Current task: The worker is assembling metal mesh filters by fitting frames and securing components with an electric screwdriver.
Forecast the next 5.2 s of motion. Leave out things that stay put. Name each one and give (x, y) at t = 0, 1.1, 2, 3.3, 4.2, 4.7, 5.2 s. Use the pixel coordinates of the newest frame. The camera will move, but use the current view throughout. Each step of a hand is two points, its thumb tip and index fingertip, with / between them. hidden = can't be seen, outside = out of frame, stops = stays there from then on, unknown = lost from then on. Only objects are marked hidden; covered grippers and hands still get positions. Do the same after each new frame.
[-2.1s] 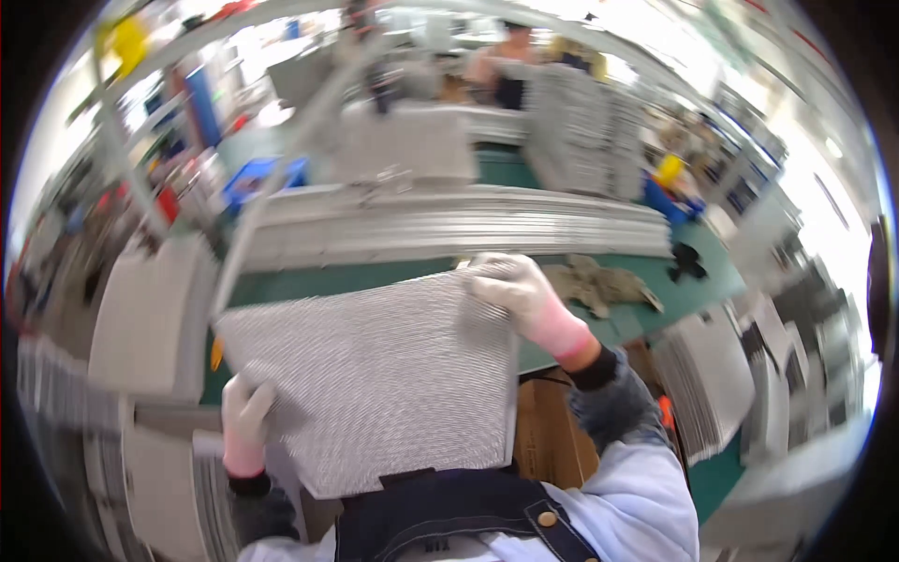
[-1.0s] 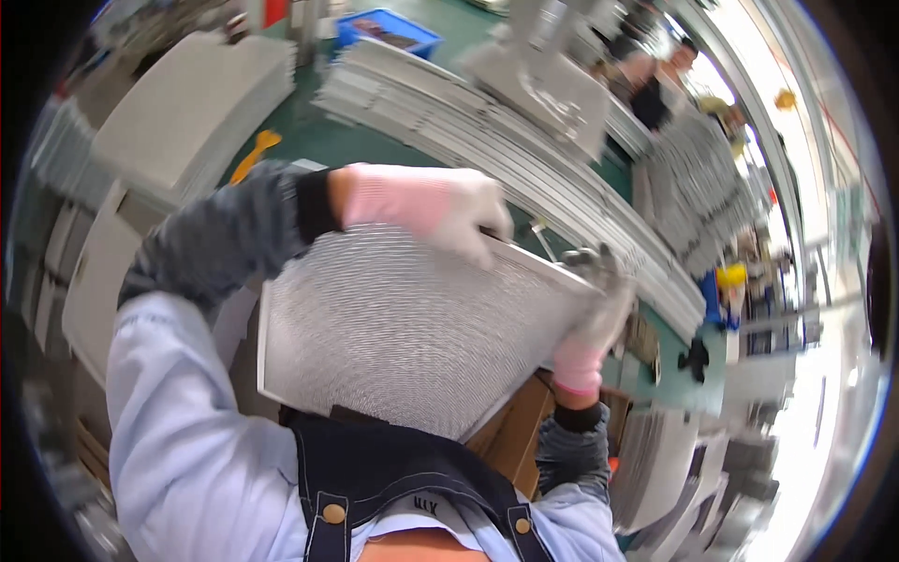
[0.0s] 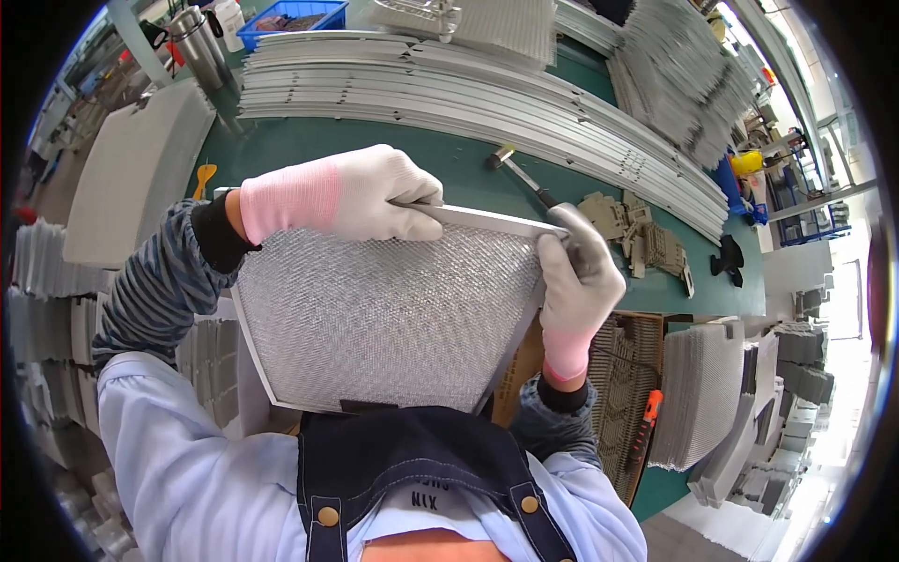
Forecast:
framed metal mesh filter: (386, 312) (345, 105) (293, 85) (266, 88) (274, 85) (287, 85) (287, 85)
small hammer with yellow tip: (534, 187) (534, 187) (521, 175) (555, 153) (515, 241) stops
left hand: (429, 240)/(419, 229) (149, 89)/(140, 70) (469, 75)/(432, 45) (440, 72)/(407, 44) (443, 77)/(399, 55) (459, 75)/(431, 51) (450, 83)/(428, 58)
right hand: (542, 235)/(560, 208) (535, 62)/(526, 57) (521, 169)/(516, 160) (544, 137)/(530, 127) unknown

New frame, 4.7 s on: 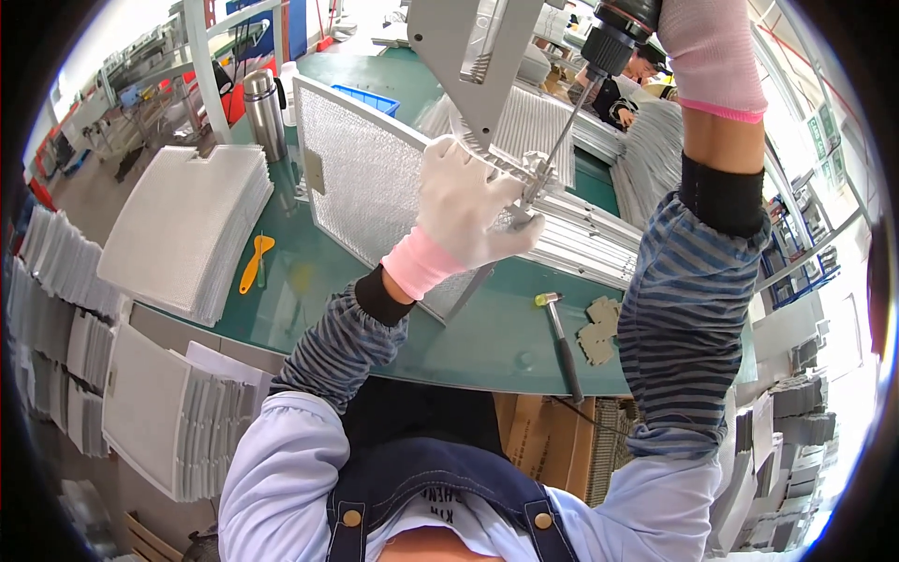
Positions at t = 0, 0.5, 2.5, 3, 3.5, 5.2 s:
framed metal mesh filter: (379, 190) (377, 189) (411, 361) (428, 330) (448, 373) (437, 377)
hanging electric screwdriver with screw feeder: (621, 25) (615, 14) hidden hidden (540, 204) hidden
left hand: (532, 219)/(516, 199) (529, 227)/(515, 205) (324, 362)/(324, 347) (421, 256)/(404, 235) (445, 346)/(444, 322) (370, 353)/(376, 329)

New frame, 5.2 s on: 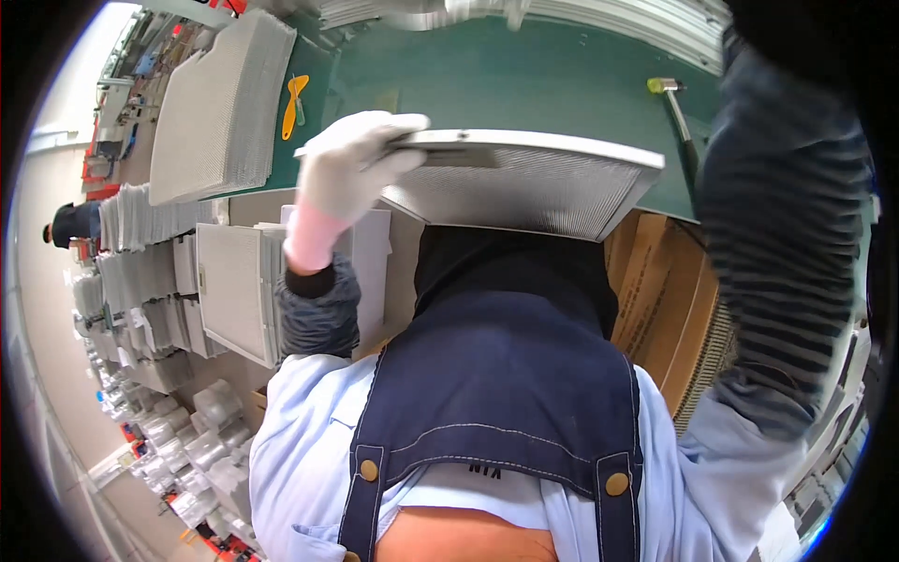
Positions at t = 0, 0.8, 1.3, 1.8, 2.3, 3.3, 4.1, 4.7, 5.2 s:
framed metal mesh filter: (513, 180) (343, 122) (483, 165) (486, 168) (474, 175) outside (229, 298) (202, 309) (202, 309)
small hammer with yellow tip: (683, 138) (683, 138) (683, 138) (651, 107) (447, 47) hidden hidden hidden hidden
left hand: (417, 157)/(417, 125) (196, 181)/(197, 147) (362, 139)/(368, 125) (377, 102)/(375, 74) (389, 101)/(386, 68) (345, 103)/(350, 79) (258, 341)/(251, 346) (227, 358)/(213, 372) (264, 2)/(245, 0)

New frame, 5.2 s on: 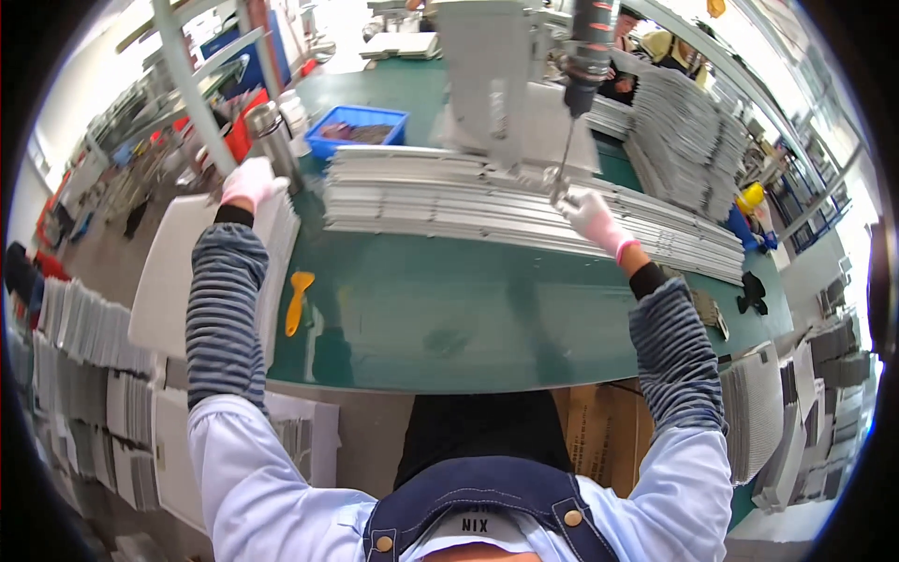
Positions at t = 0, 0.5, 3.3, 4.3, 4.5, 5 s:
notched metal mesh sheet: (183, 267) (207, 261) (470, 360) (502, 342) (474, 340) (465, 336)
left hand: (292, 180)/(272, 166) (281, 199)/(273, 176) (371, 264)/(374, 253) (408, 267)/(415, 255) (386, 253)/(394, 245) (376, 246)/(383, 237)
right hand: (559, 209)/(558, 204) (540, 168)/(534, 141) unknown

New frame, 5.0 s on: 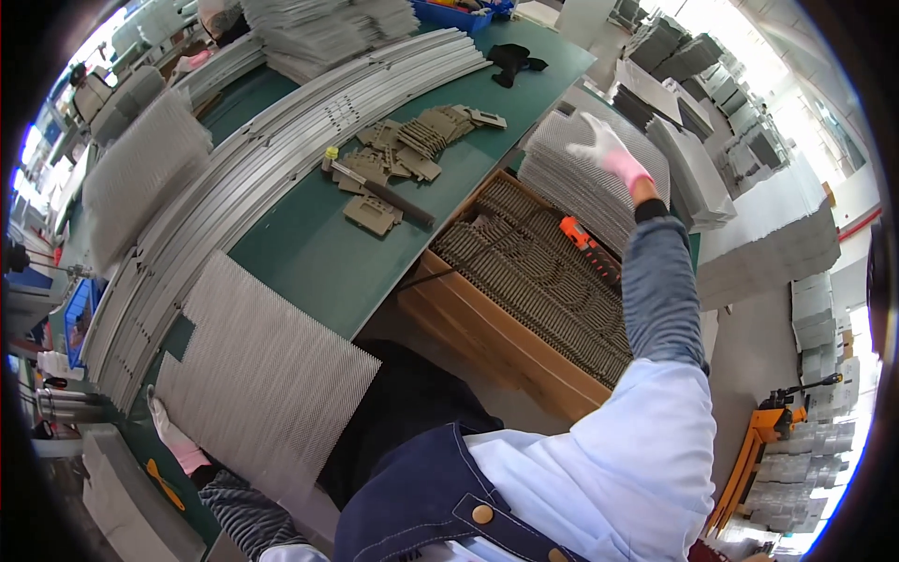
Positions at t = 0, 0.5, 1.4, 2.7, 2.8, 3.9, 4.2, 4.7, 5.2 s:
notched metal mesh sheet: (264, 377) (266, 378) (276, 378) (284, 451) (292, 446) (295, 408) (293, 404) (305, 440) (301, 442)
notched metal mesh sheet: (611, 148) (593, 156) (288, 368) (303, 437) (314, 430) (297, 408) (304, 405) (327, 430) (318, 435)
olive-gray plastic latch handle: hidden hidden hidden hidden hidden (439, 135) (358, 95) (217, 352) (231, 363)
left hand: (151, 402)/(150, 385) (153, 409)/(153, 392) (156, 400)/(163, 380) (163, 455)/(157, 439) (180, 457)/(173, 441) (232, 388)/(229, 381) (243, 370)/(233, 352) (261, 388)/(245, 349) (233, 400)/(228, 389)
right hand: (565, 154)/(581, 113) (554, 144)/(555, 80) (324, 300)/(307, 288) (407, 409)/(393, 404) (437, 426)/(423, 421) (419, 140)/(436, 126) (354, 102)/(350, 89) (223, 344)/(213, 345) (237, 355)/(229, 356)

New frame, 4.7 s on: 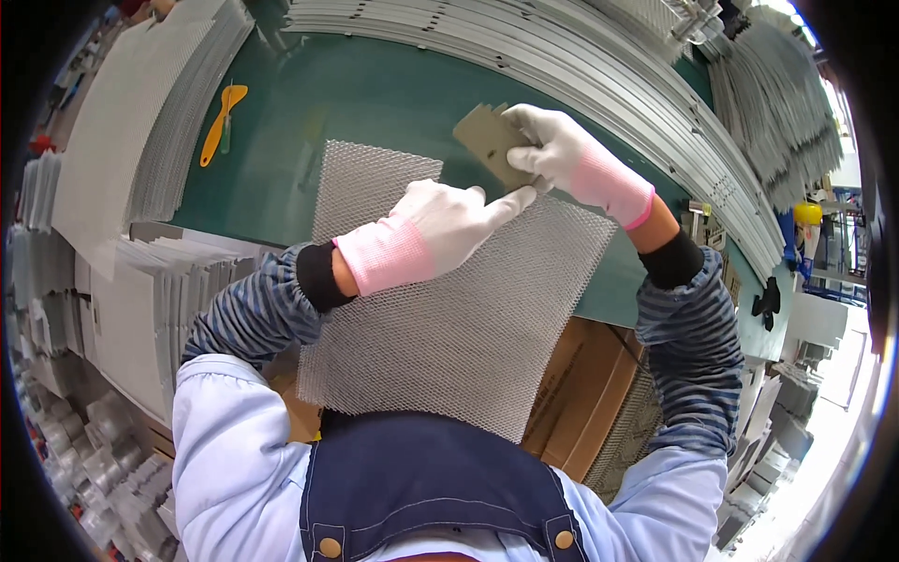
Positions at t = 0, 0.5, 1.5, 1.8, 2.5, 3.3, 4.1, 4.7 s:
notched metal mesh sheet: (442, 309) (438, 307) (432, 310) (437, 314) (441, 298) (452, 285) (394, 385) (384, 391)
notched metal mesh sheet: (442, 309) (438, 307) (432, 310) (437, 314) (441, 298) (452, 285) (394, 385) (384, 391)
olive-gray plastic latch handle: (494, 143) (493, 172) (467, 190) (471, 201) (475, 194) (486, 182) (542, 319) (504, 339)
long aluminum frame strip: hidden hidden hidden hidden hidden (600, 61) (144, 173) (157, 168)
left hand: (475, 222)/(524, 189) (441, 190)/(447, 172) (437, 173)/(448, 165) (444, 182)/(456, 175) (326, 139)/(345, 143) (346, 142)/(363, 106) (308, 225)/(327, 169) (313, 224)/(332, 170)
right hand: (517, 156)/(495, 133) (516, 183)/(496, 163) (481, 221)/(488, 193) (481, 233)/(495, 216) (501, 163)/(492, 151) (746, 188)/(748, 167) (359, 202)/(348, 154) (343, 196)/(325, 147)

